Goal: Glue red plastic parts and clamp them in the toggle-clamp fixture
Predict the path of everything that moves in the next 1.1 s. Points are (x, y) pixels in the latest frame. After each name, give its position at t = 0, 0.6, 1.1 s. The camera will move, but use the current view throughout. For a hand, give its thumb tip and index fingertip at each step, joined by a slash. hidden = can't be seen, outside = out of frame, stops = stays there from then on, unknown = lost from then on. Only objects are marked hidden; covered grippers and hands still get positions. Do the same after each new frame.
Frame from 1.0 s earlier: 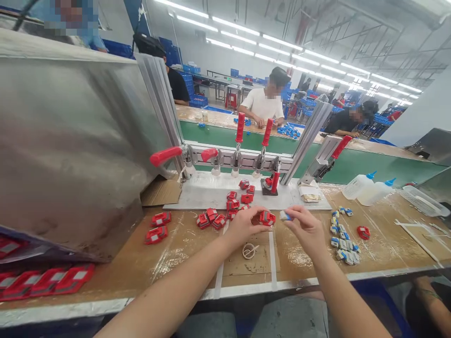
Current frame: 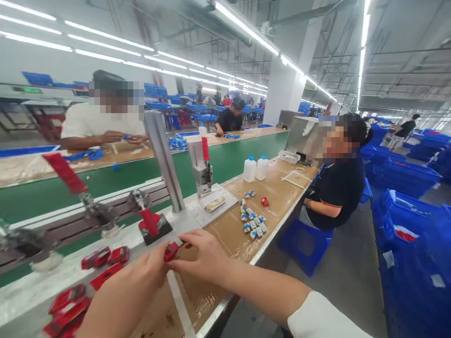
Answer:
red plastic shell: (171, 251) (200, 218) (207, 198)
right hand: (161, 270)/(171, 239) (207, 211)/(210, 205) (195, 149)/(198, 145)

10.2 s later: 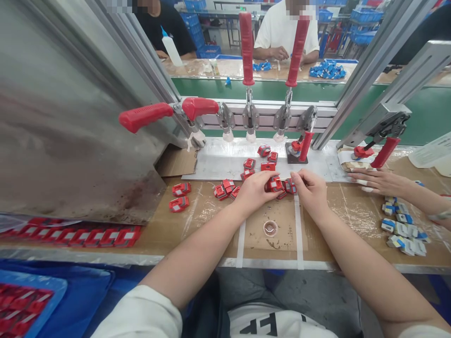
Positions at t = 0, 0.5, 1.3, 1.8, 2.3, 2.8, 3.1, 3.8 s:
thin glue applicator stick: (290, 180) (291, 181) (272, 226) (289, 180) (288, 183) (288, 186) (284, 201) (270, 226)
right hand: (292, 174)/(295, 187) (293, 177)/(297, 188) (271, 223)/(289, 228) (295, 175)/(299, 190) (293, 177)/(298, 191) (294, 179)/(301, 193) (290, 197)/(298, 208) (388, 201)/(388, 206)

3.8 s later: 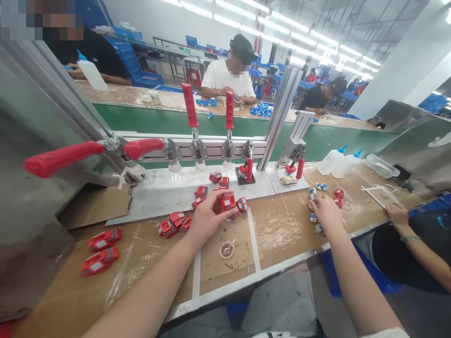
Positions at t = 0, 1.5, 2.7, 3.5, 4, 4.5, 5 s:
red plastic shell: (228, 202) (230, 209) (237, 183) (245, 168) stops
small red-handled toggle clamp: (249, 170) (249, 170) (256, 174) (262, 165) (254, 168) (256, 167) (250, 168)
white block with blue tape: (313, 205) (239, 207) hidden hidden hidden hidden hidden
left hand: (238, 209)/(231, 194) (237, 214)/(235, 201) (240, 189)/(239, 184) (249, 174)/(245, 168) (248, 173)/(243, 165) (248, 174)/(243, 167) (243, 180)/(240, 169)
right hand: (311, 201)/(313, 205) (239, 210)/(237, 203) (263, 173)/(259, 179) (265, 164)/(256, 161) (257, 177)/(253, 175) (258, 177)/(253, 176) (247, 183)/(241, 183)

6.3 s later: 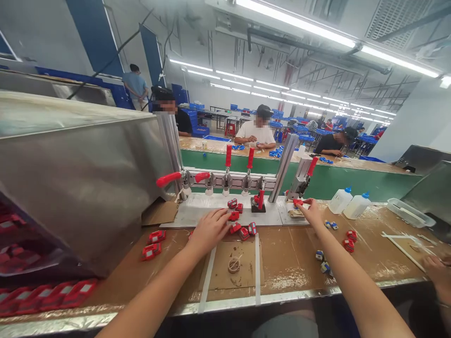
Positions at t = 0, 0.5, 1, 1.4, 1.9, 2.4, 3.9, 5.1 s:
red plastic shell: (298, 203) (308, 197) (303, 192) hidden hidden hidden hidden hidden
red plastic shell: (235, 228) (239, 231) (244, 233) (243, 226) (242, 233) stops
thin glue applicator stick: (235, 264) (235, 264) (235, 264) (236, 264) (238, 260) (251, 227) (250, 231) (248, 235)
left hand: (231, 224)/(235, 216) (244, 232)/(247, 222) (248, 240)/(244, 232) (248, 234)/(248, 222) (245, 241)/(247, 229) stops
right hand: (301, 201)/(309, 201) (316, 194)/(319, 196) (239, 255)/(252, 255) (234, 262)/(243, 265) (239, 255)/(251, 261) (253, 224)/(258, 234) (254, 225)/(259, 235) (252, 230)/(258, 240)

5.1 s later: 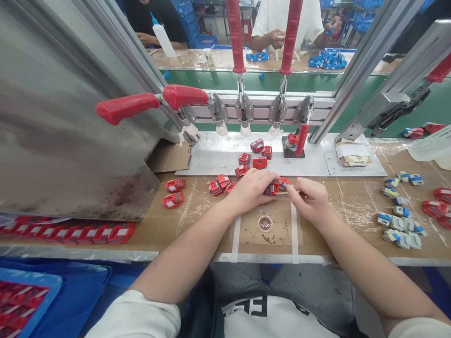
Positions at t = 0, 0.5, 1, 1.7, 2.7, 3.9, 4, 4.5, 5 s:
red plastic shell: (273, 189) (271, 179) (270, 175) (281, 197) hidden (359, 141) stops
thin glue applicator stick: (282, 192) (267, 221) (267, 221) (267, 221) hidden hidden hidden hidden hidden
large red-handled toggle clamp: (440, 69) (440, 69) (440, 69) (440, 69) (440, 69) outside outside (407, 135) (397, 142)
white block with blue tape: hidden hidden (384, 191) (311, 205) hidden hidden hidden hidden hidden
left hand: (276, 196)/(278, 182) (276, 187)/(275, 171) (277, 184)/(274, 168) (284, 217)/(286, 171) (381, 193)/(391, 196) (362, 151)/(356, 143) stops
right hand: (288, 188)/(297, 202) (307, 187)/(315, 194) (382, 192)/(389, 196) (313, 216)/(308, 203) (363, 187)/(358, 178) outside/(443, 113) outside/(435, 122) (410, 142)/(417, 122) (395, 144)/(378, 152)

